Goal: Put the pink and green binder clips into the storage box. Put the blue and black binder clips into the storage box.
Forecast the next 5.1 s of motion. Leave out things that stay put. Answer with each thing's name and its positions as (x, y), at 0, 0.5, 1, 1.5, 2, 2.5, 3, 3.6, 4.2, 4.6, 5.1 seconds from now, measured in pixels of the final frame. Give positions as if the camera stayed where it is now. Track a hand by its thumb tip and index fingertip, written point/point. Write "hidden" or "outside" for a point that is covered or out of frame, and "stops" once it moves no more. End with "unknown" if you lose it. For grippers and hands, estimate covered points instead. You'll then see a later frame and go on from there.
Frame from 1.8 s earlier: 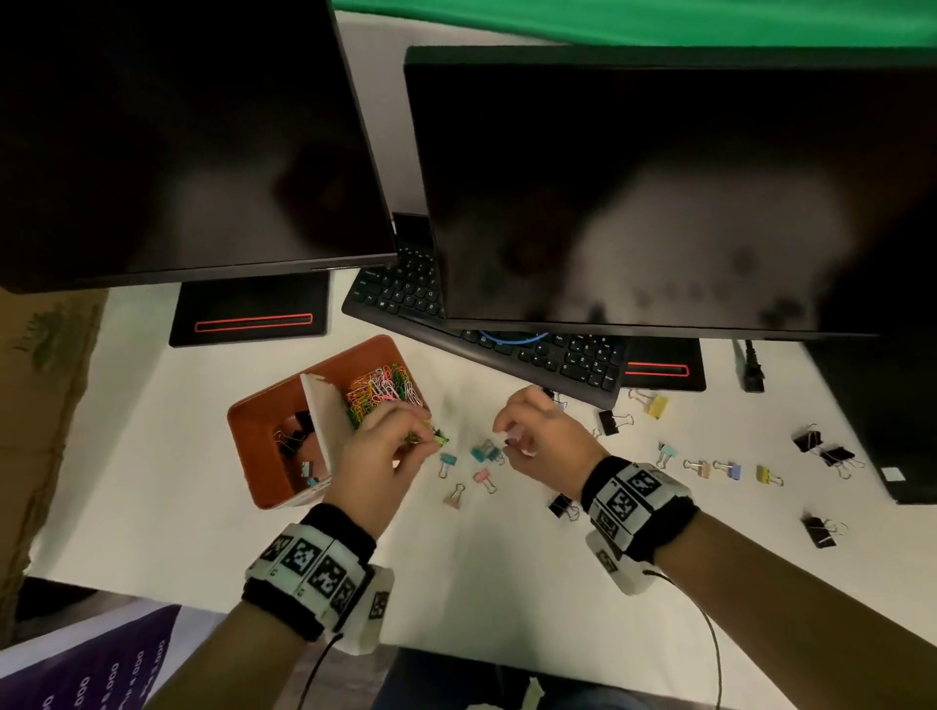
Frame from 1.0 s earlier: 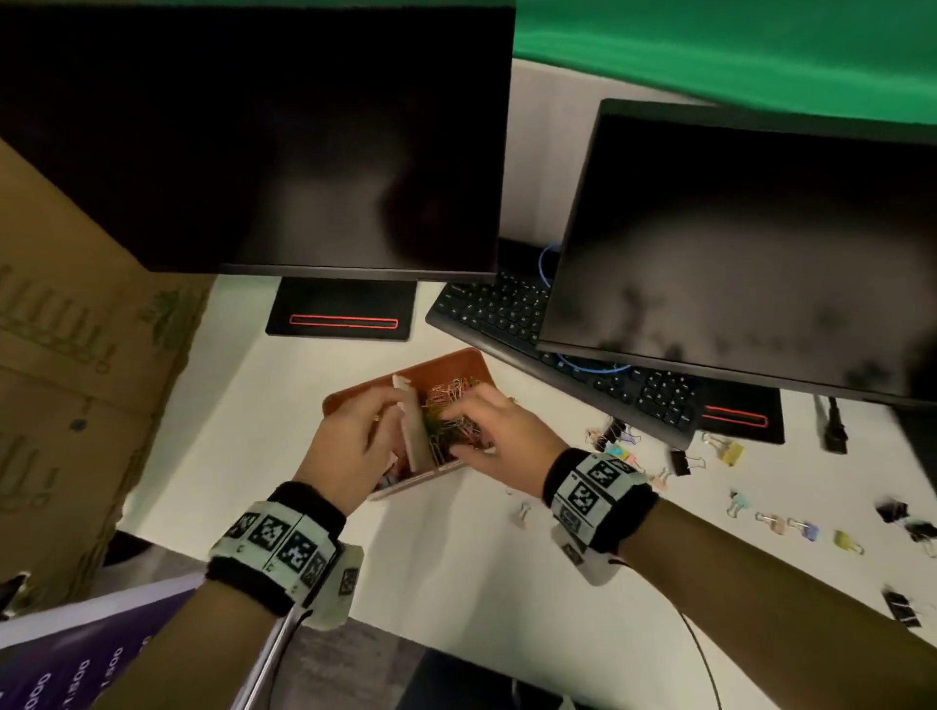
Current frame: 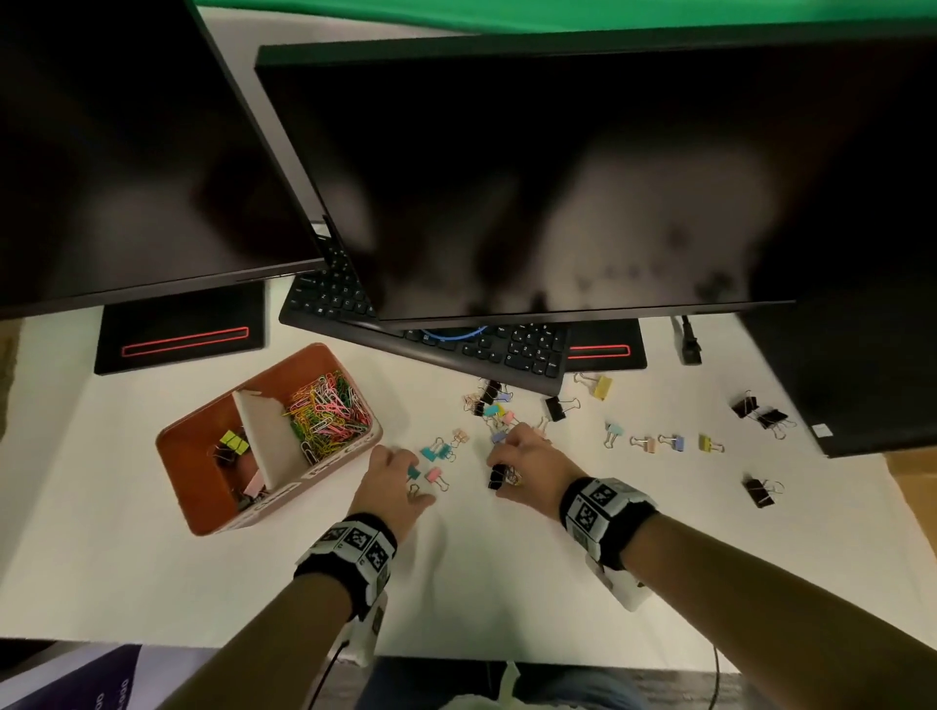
black binder clip: (498, 476) (492, 468) (528, 452) (533, 465) (544, 460) (536, 457) (538, 467) (256, 429) hidden hidden hidden
teal binder clip: (413, 473) (413, 473) (426, 504) (423, 507) (426, 485) (432, 481) (431, 485) hidden hidden hidden hidden
teal binder clip: (429, 454) (429, 454) (429, 454) (429, 454) (429, 454) (446, 468) hidden hidden hidden hidden hidden
small pink binder clip: hidden hidden hidden hidden (523, 474) (513, 469) (513, 477) (232, 440) hidden hidden hidden
left hand: (427, 493)/(418, 466) (418, 476)/(413, 462) (426, 512)/(437, 476) (428, 512)/(438, 470) (431, 495)/(431, 476) (435, 487)/(437, 468) (434, 490)/(436, 473) (213, 434)/(202, 438) (399, 425)/(401, 403) (473, 418)/(458, 387) (481, 416)/(468, 368)
right hand: (499, 493)/(490, 466) (490, 480)/(483, 460) (523, 467)/(518, 447) (527, 475)/(515, 451) (539, 466)/(530, 453) (529, 464)/(517, 451) (532, 472)/(521, 463) (234, 442)/(249, 430) (469, 430)/(464, 409) (530, 427)/(523, 389) (509, 446)/(511, 390)

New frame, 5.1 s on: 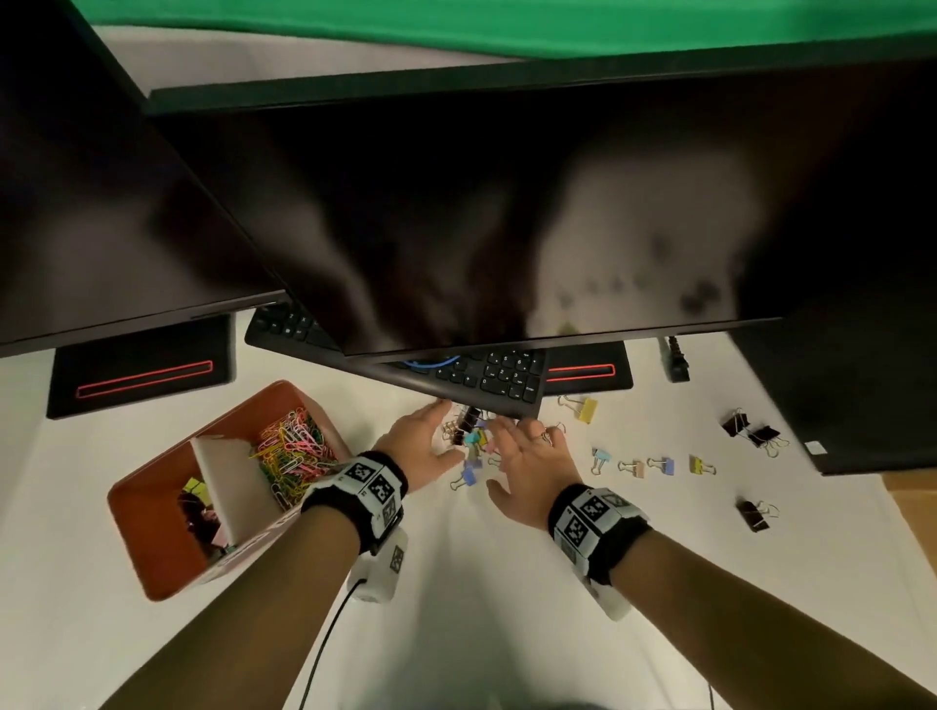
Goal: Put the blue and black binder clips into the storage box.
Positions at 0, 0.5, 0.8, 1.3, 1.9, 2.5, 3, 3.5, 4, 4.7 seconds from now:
black binder clip: (468, 419) (459, 472) (455, 484) (512, 452) (498, 466) (484, 478) (495, 470) (295, 473) hidden hidden
teal binder clip: hidden hidden hidden (413, 501) (401, 517) (420, 504) (409, 503) hidden hidden hidden
small black binder clip: (458, 436) (441, 491) (439, 493) (439, 493) (439, 493) (436, 482) (444, 495) hidden hidden (438, 496)
left hand: (460, 448)/(446, 395) (426, 515)/(419, 457) (409, 521)/(412, 465) (412, 512)/(420, 484) (402, 529)/(405, 505) (423, 509)/(432, 473) (417, 506)/(423, 499) (216, 508)/(215, 494) (222, 489)/(235, 462) (442, 521)/(443, 488)
right hand: (490, 480)/(491, 419) (467, 497)/(454, 452) (452, 505)/(432, 460) (503, 455)/(487, 451) (464, 514)/(455, 456) (471, 495)/(465, 476) (479, 482)/(474, 471) (265, 502)/(261, 485) (289, 489)/(287, 462) (471, 519)/(459, 465)

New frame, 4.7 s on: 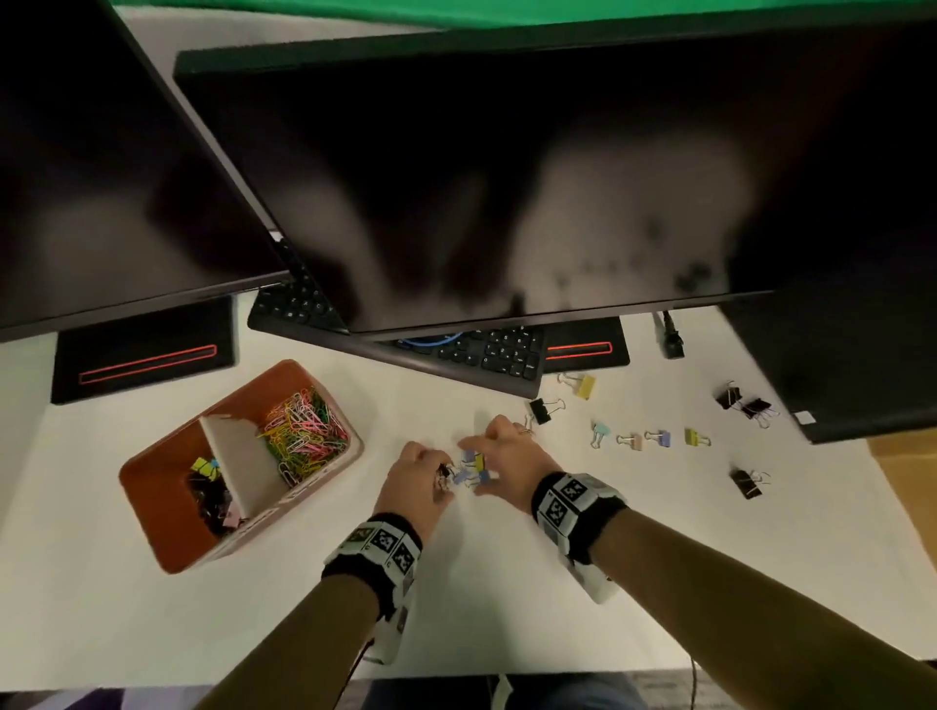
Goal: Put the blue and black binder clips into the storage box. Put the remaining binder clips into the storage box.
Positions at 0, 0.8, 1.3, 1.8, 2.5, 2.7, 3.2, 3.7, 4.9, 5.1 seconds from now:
small black binder clip: (444, 471) (417, 476) (152, 497) hidden hidden hidden hidden hidden hidden hidden
blue binder clip: (468, 458) (448, 479) (124, 516) hidden hidden hidden hidden hidden hidden hidden
small yellow binder clip: hidden hidden (423, 478) (436, 472) (450, 466) (454, 465) (444, 468) (468, 484) (149, 495) hidden
black binder clip: (539, 411) (539, 411) (539, 411) (539, 411) (524, 436) (522, 444) (515, 448) (522, 458) (214, 503) hidden
left hand: (448, 495)/(448, 464) (425, 486)/(427, 474) (173, 507)/(166, 493) (273, 476)/(274, 440) (455, 475)/(474, 446) (449, 474)/(460, 463) (440, 478)/(454, 472) (464, 491)/(481, 483) (163, 498)/(166, 487) (129, 478)/(156, 452)
right hand: (476, 492)/(463, 442) (470, 468)/(459, 459) (207, 494)/(187, 483) (352, 460)/(342, 432) (522, 443)/(508, 424) (513, 449)/(510, 436) (507, 459)/(503, 444) (515, 463)/(506, 462) (204, 512)/(189, 514) (137, 521)/(135, 473)

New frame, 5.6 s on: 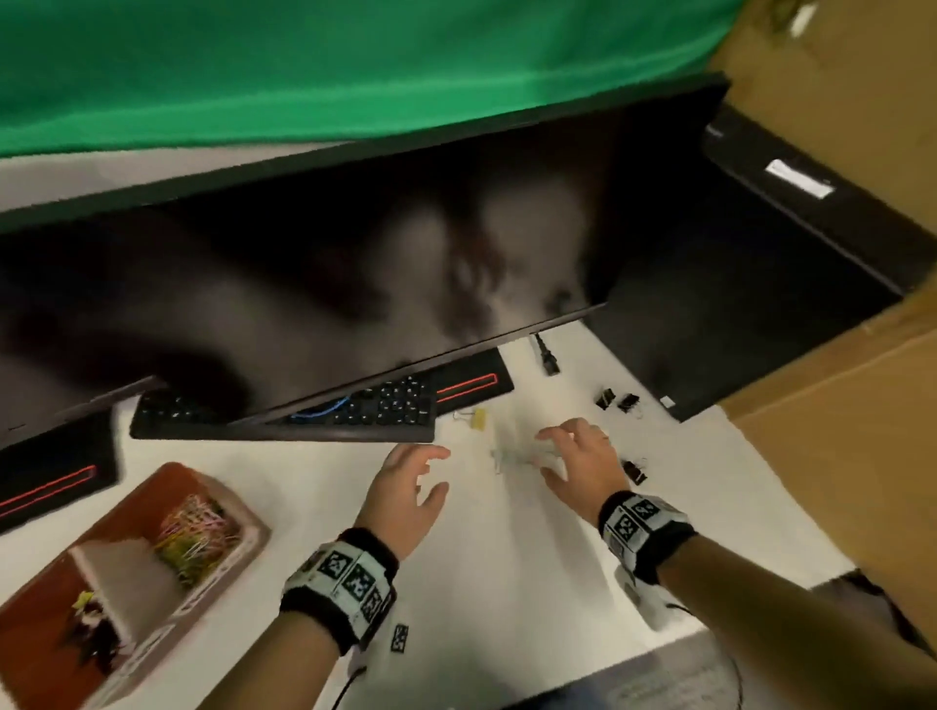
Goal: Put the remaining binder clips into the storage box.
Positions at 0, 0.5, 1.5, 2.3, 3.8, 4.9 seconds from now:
large yellow binder clip: (477, 419) (477, 419) (486, 441) hidden hidden hidden
blue binder clip: (558, 449) (558, 449) (558, 449) (558, 449) (558, 449) (541, 457)
black binder clip: (632, 471) (630, 462) (637, 434) (605, 415) (605, 443) (605, 444)
black binder clip: (628, 403) (628, 403) (639, 426) hidden hidden hidden
black binder clip: (605, 398) (605, 398) (605, 398) (592, 418) (587, 445) (584, 449)
left hand: (441, 484)/(451, 454) (502, 457)/(513, 446) (489, 449)/(488, 440) (529, 530)/(526, 495) (530, 454)/(534, 450) (536, 463)/(527, 457)
right hand: (544, 473)/(539, 439) (625, 466)/(616, 450) (628, 441)/(632, 425) (597, 423)/(596, 409) (598, 451)/(600, 441) (596, 452)/(597, 446)

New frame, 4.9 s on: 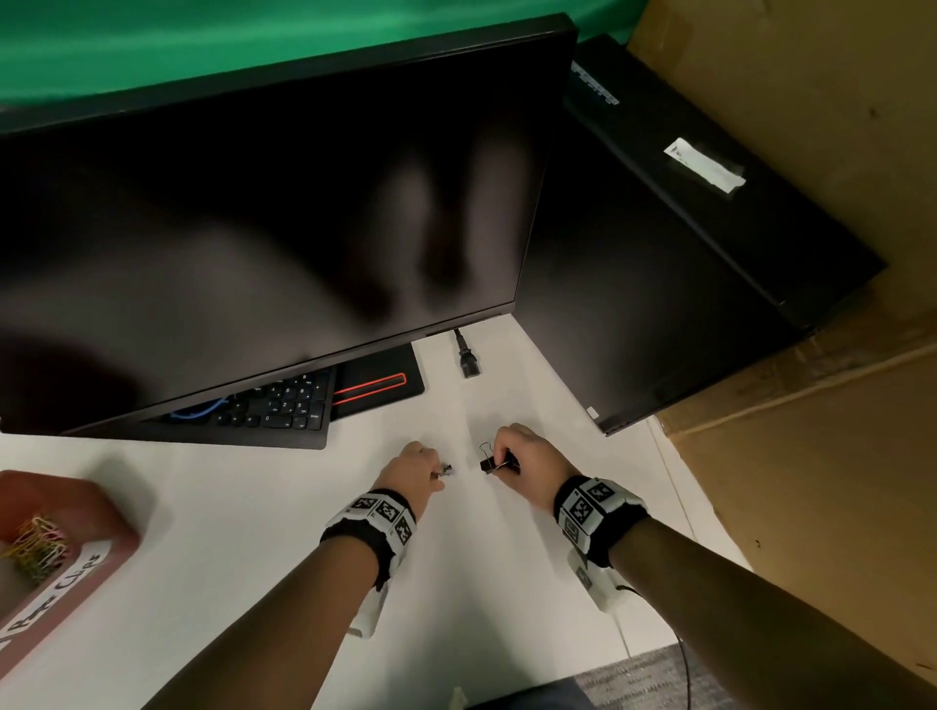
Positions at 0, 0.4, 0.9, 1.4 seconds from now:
large yellow binder clip: hidden (239, 502) (214, 569) (217, 568)
blue binder clip: (445, 468) (266, 481) (240, 551) (243, 553)
black binder clip: (508, 461) (381, 470) (405, 495) (397, 501)
black binder clip: (488, 464) (358, 479) (386, 498) (379, 503)
left hand: (438, 475)/(432, 467) (275, 497)/(260, 506) (246, 566)/(226, 575) (248, 569)/(228, 578)
right hand: (500, 468)/(498, 462) (372, 482)/(366, 477) (397, 506)/(396, 499) (387, 512)/(387, 506)

